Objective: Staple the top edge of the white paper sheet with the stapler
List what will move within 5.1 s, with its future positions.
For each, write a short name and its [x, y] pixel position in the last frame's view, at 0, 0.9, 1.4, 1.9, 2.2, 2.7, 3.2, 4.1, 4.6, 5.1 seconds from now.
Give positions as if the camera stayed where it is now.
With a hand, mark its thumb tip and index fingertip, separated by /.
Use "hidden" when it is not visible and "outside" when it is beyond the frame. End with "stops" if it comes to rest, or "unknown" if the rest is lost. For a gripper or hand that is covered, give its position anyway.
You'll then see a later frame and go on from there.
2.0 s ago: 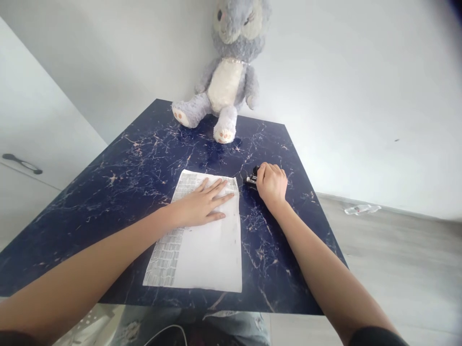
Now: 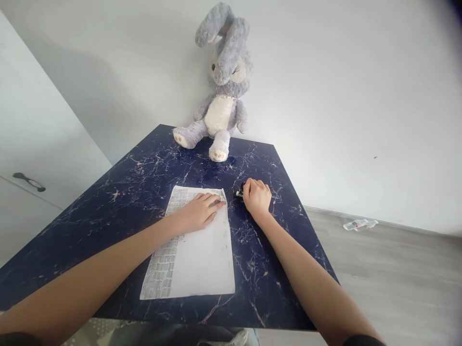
white printed paper sheet: [192, 244] [192, 244] [192, 244] [192, 244] [192, 244] [192, 244] [192, 244] [192, 244] [192, 244] [227, 231]
black stapler with orange button: [242, 192] [242, 192] [242, 192] [242, 192] [242, 192] [242, 192] [242, 192] [248, 190] [213, 217] [250, 215]
left hand: [217, 213]/[227, 205] [212, 202]/[217, 204] [193, 186]/[195, 181] [202, 191]/[198, 178] [202, 191]/[197, 178] [201, 191]/[198, 178] [205, 194]/[208, 192] [209, 200]/[215, 195] [193, 181]/[196, 194] [208, 201]/[211, 195]
right hand: [249, 182]/[247, 191] [249, 183]/[247, 191] [249, 183]/[247, 191] [249, 183]/[248, 192] [249, 183]/[247, 192] [249, 183]/[247, 191] [249, 182]/[246, 187] [244, 191]/[247, 188] [220, 223]/[217, 218] [246, 218]/[254, 216]

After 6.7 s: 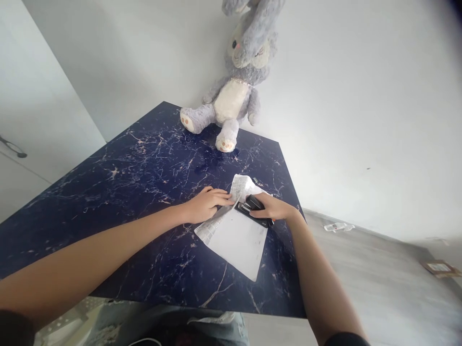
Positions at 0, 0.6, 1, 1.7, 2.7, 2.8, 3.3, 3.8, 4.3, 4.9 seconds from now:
white printed paper sheet: [238, 227] [240, 227] [244, 228] [247, 227] [244, 227] [244, 228] [245, 226] [236, 224] [244, 222] [242, 222]
left hand: [215, 205]/[236, 204] [226, 211]/[231, 191] [236, 233]/[244, 206] [226, 208]/[242, 210] [225, 215]/[238, 203] [223, 213]/[238, 203] [228, 201]/[239, 195] [224, 199]/[225, 189] [226, 199]/[226, 189] [226, 203]/[229, 190]
right hand: [249, 213]/[250, 211] [249, 213]/[251, 211] [249, 215]/[249, 211] [249, 214]/[249, 212] [246, 214]/[245, 210] [246, 214]/[244, 210] [247, 214]/[245, 210] [248, 216]/[246, 212] [249, 215]/[244, 209] [258, 182]/[255, 181]

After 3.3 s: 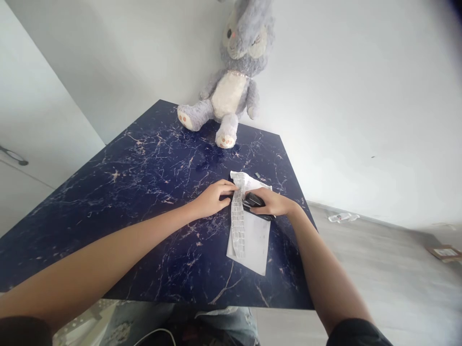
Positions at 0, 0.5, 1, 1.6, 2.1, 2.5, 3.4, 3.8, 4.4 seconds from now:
white printed paper sheet: [250, 223] [240, 221] [246, 219] [244, 218] [246, 219] [243, 220] [130, 214] [113, 215] [111, 213]
left hand: [231, 197]/[242, 191] [227, 196]/[227, 186] [229, 196]/[228, 186] [229, 200]/[231, 187] [226, 206]/[235, 184] [222, 208]/[231, 184] [124, 188]/[142, 175] [119, 182]/[131, 174] [127, 182]/[138, 175]
right hand: [251, 209]/[248, 206] [252, 211]/[250, 208] [253, 211]/[248, 205] [261, 177]/[257, 176] [260, 178]/[253, 174] [265, 177]/[258, 174] [249, 181]/[245, 180] [208, 167]/[206, 167] [168, 148]/[164, 145]

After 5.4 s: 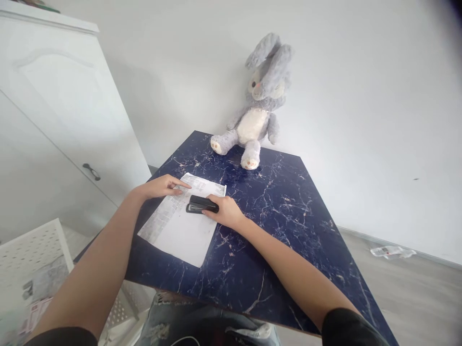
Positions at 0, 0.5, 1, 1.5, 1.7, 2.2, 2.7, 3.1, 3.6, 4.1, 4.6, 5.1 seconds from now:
white printed paper sheet: [185, 218] [251, 237] stops
black stapler with orange button: [203, 206] [258, 224] [266, 206] [266, 204] [261, 204] [256, 200] [255, 194] [259, 196] [262, 196] [263, 196] [265, 194] [255, 192]
left hand: [184, 195]/[191, 190] [214, 221]/[221, 219] [246, 206]/[244, 194] [244, 195]/[247, 190] [248, 195]/[251, 186] [249, 204]/[246, 192] [246, 196]/[241, 187] [248, 198]/[246, 188] [243, 192]/[249, 192] [237, 184]/[246, 190] [242, 186]/[244, 184] [235, 181]/[239, 179]
right hand: [206, 212]/[207, 206] [262, 228]/[255, 215] [268, 208]/[271, 208] [279, 198]/[264, 199] [273, 200]/[260, 197] [266, 194]/[257, 195] [271, 191]/[257, 193] [280, 192]/[268, 197] [284, 193]/[275, 200] [285, 194]/[275, 195] [288, 194]/[277, 194] [272, 199]/[268, 192]

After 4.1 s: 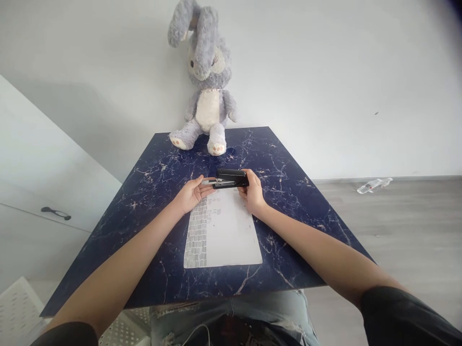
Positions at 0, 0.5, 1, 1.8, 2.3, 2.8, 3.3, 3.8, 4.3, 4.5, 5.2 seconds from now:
black stapler with orange button: [230, 179] [231, 176] [220, 177] [216, 179] [223, 181] [221, 193] stops
left hand: [203, 175]/[213, 178] [206, 176]/[209, 173] [199, 173]/[203, 170] [197, 172]/[199, 167] [193, 174]/[193, 168] [194, 171]/[192, 168] [207, 184]/[200, 175] [212, 193]/[207, 182] stops
right hand: [248, 169]/[242, 174] [250, 169]/[243, 172] [236, 178]/[233, 173] [228, 187]/[224, 172] [241, 170]/[236, 179] [236, 179]/[236, 192] [227, 193]/[220, 187] [221, 204]/[209, 198] [223, 202]/[210, 196] [223, 202]/[210, 195] [224, 199]/[216, 196]

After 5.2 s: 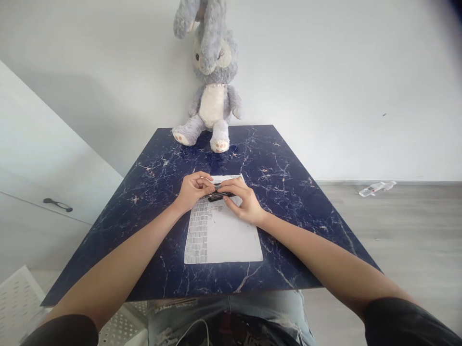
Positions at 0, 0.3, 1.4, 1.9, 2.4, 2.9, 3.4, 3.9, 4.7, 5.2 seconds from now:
silver strip of staples: [217, 189] [218, 190] [219, 192] [219, 195] [219, 195] [235, 172] [261, 167] [260, 165] [260, 164] hidden
silver strip of staples: hidden hidden hidden hidden hidden hidden hidden hidden [179, 172] [204, 175]
left hand: [216, 190]/[212, 181] [217, 192]/[214, 182] [217, 194]/[216, 182] [217, 195]/[215, 184] [216, 196]/[214, 185] [207, 180]/[204, 175] [170, 172]/[167, 163] [176, 173]/[177, 166] [176, 172]/[181, 171] [201, 175]/[207, 173]
right hand: [226, 196]/[219, 193] [225, 195]/[219, 191] [224, 194]/[222, 192] [223, 196]/[219, 194] [223, 197]/[218, 194] [241, 175]/[238, 172] [262, 168]/[262, 168] [264, 166]/[263, 164] stops

